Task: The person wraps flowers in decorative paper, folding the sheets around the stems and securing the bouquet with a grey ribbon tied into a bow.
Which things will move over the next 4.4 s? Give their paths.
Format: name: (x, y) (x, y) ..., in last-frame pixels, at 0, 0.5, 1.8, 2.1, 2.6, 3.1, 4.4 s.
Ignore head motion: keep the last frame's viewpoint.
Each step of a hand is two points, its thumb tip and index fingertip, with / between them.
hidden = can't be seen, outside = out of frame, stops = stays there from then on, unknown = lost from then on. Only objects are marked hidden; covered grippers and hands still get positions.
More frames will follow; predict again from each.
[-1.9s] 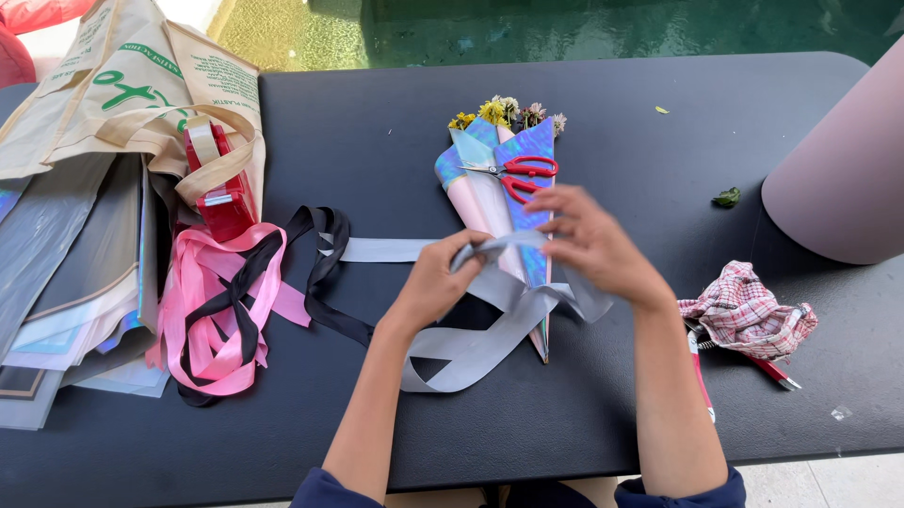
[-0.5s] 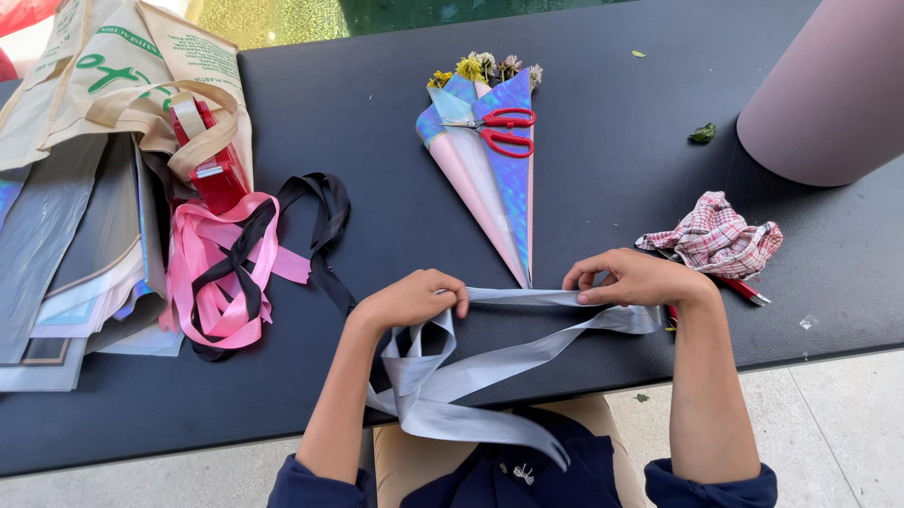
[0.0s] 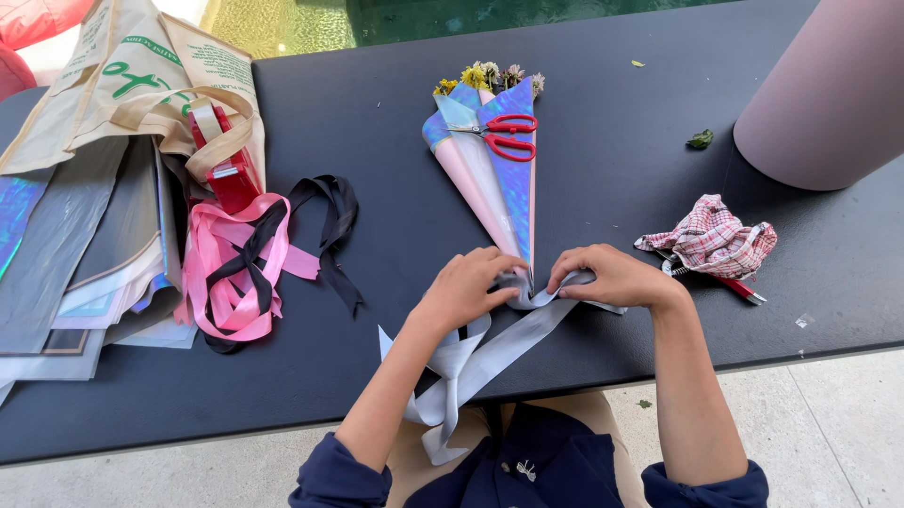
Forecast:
grey satin ribbon: (487, 339) (477, 337) (541, 278) (555, 236) (556, 220) (527, 185) (544, 190)
left hand: (516, 292)/(522, 270) (473, 300)/(491, 282) (453, 214)/(457, 216) (443, 189)/(438, 192) (436, 160)/(436, 161) (443, 176)/(468, 149) (525, 188)/(521, 154)
right hand: (557, 294)/(551, 297) (562, 281)/(559, 295) (552, 208)/(556, 198) (542, 173)/(551, 165) (547, 174)/(555, 139) (531, 156)/(518, 133) (550, 93)/(542, 114)

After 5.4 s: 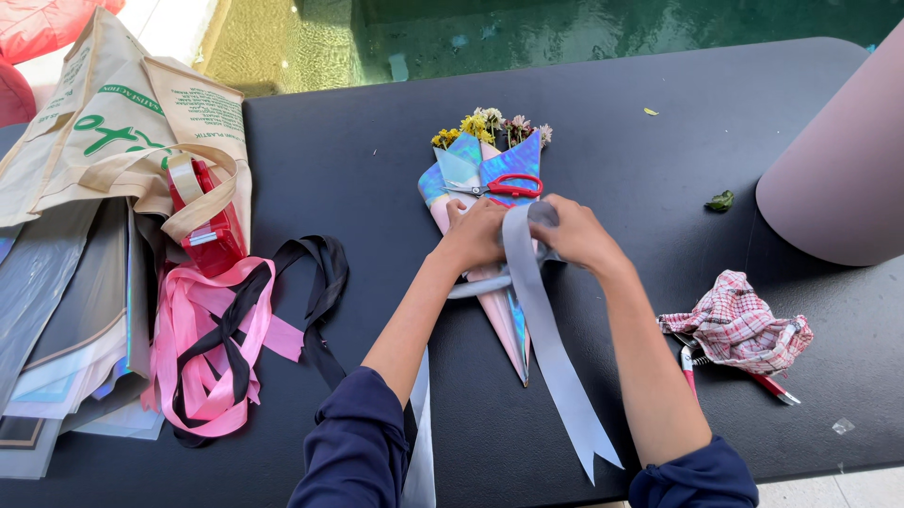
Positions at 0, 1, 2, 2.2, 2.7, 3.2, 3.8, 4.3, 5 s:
grey satin ribbon: (523, 268) (516, 237) (499, 269) (519, 273) (536, 297) (511, 312) (497, 288) (508, 303) (501, 272)
left hand: (511, 250)/(516, 232) (518, 222)/(520, 199) (491, 225)/(478, 216) (480, 229)/(468, 224) (452, 228)/(455, 234) (426, 264)/(426, 248) (434, 253)/(433, 227) (489, 331)/(481, 308) (537, 381)/(486, 286)
right hand: (528, 228)/(540, 221) (542, 191)/(534, 194) (506, 234)/(506, 207) (554, 213)/(531, 202) (551, 223)/(551, 213) (587, 215)/(579, 217) (579, 237)/(574, 227) (555, 310)/(550, 298) (525, 321)/(548, 296)

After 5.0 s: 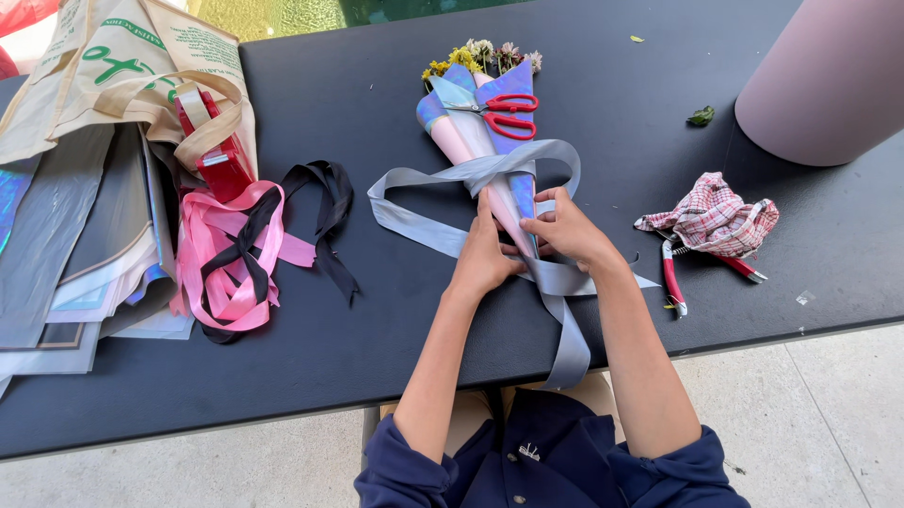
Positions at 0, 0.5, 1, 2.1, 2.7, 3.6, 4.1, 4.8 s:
grey satin ribbon: (494, 176) (492, 169) (492, 170) (496, 205) (499, 178) (494, 161) (487, 163) (478, 159)
left hand: (531, 269)/(481, 188) (509, 245)/(476, 196) (487, 235)/(473, 204) (410, 218)/(411, 200) (464, 197)/(462, 180) (450, 162)/(463, 166) (405, 186)/(410, 156) (412, 178)/(428, 166)
right hand: (519, 223)/(539, 203) (515, 228)/(532, 194) (541, 266)/(533, 201) (560, 175)/(554, 167) (528, 201)/(531, 163) (537, 161)/(532, 149) (559, 157)/(557, 147) (545, 163)/(534, 153)

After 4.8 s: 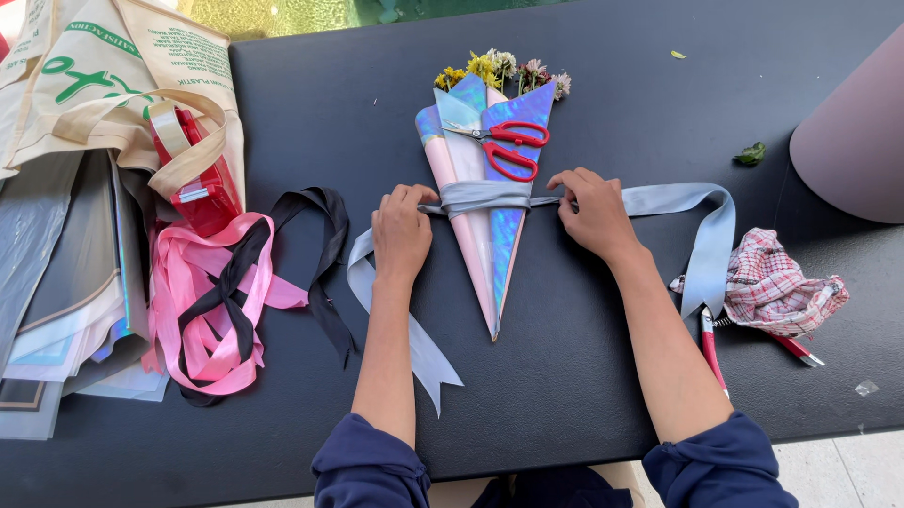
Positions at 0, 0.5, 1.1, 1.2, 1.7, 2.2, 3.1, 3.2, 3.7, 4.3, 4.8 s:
grey satin ribbon: (490, 198) (489, 197) (488, 201) (485, 199) (493, 200) (498, 201) (497, 210) (499, 210) (519, 207) (544, 178) (515, 197)
left hand: (415, 216)/(433, 205) (403, 215)/(419, 199) (432, 208)/(425, 208) (428, 202)/(420, 202) (455, 192)/(444, 184) (429, 196)/(439, 194) (452, 207)/(431, 172) (451, 203)/(434, 181) (492, 157)/(488, 133) (510, 191)/(514, 188) (508, 172)/(513, 191)
right hand: (566, 204)/(554, 193) (575, 202)/(563, 188) (540, 198)/(538, 194) (534, 198)/(539, 184) (522, 207)/(522, 186) (550, 205)/(538, 188) (528, 205)/(537, 195) (527, 214)/(537, 198) (528, 220)/(532, 199) (505, 170)/(500, 171) (521, 169)/(518, 169)

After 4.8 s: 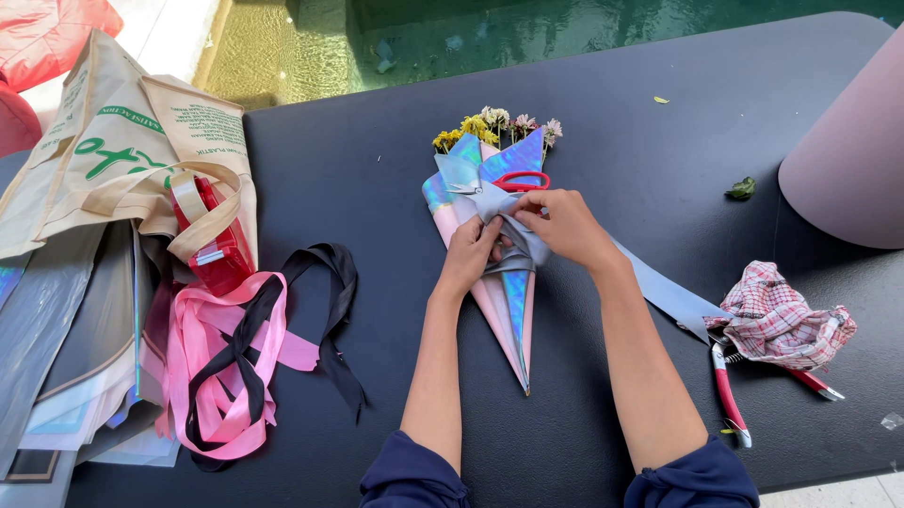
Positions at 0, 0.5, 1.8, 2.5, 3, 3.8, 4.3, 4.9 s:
grey satin ribbon: (513, 240) (500, 230) (501, 235) (519, 231) (511, 234) (499, 256) stops
left hand: (504, 217)/(511, 234) (490, 223)/(497, 216) (469, 235)/(486, 236) (467, 238)/(479, 241) (461, 220)/(482, 218) (390, 258)/(315, 239) (480, 267)/(484, 264) (488, 271)/(462, 269)
right hand: (517, 214)/(514, 214) (498, 243)/(513, 231) (512, 234)/(507, 224) (586, 189)/(560, 155) (556, 222)/(543, 228) (557, 267)/(549, 234) (523, 239)/(514, 227) (516, 271)/(525, 252)

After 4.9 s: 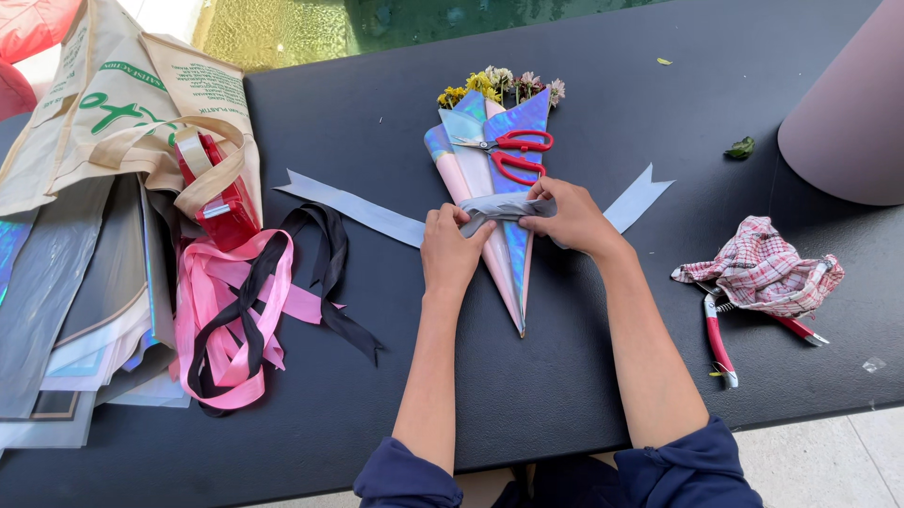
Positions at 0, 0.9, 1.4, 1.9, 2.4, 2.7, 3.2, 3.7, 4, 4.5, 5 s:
grey satin ribbon: (501, 209) (501, 200) (500, 206) (491, 202) (492, 200) (496, 205) (508, 203) (486, 196) stops
left hand: (491, 226)/(465, 224) (488, 227)/(468, 200) (476, 227)/(473, 217) (443, 197)/(454, 203) (419, 223)/(431, 225) (469, 157)/(489, 163) (480, 180)/(490, 180) (504, 203)/(493, 182) (505, 197)/(500, 184) (493, 192)/(496, 206) (496, 187)/(498, 174)
right hand: (518, 226)/(527, 209) (526, 213)/(529, 203) (532, 212)/(531, 199) (538, 207)/(526, 197) (542, 207)/(512, 196) (534, 211)/(514, 204) (560, 197)/(560, 197) (493, 192)/(492, 183) (489, 188)/(482, 177) (494, 177)/(489, 161) (485, 186)/(474, 177)

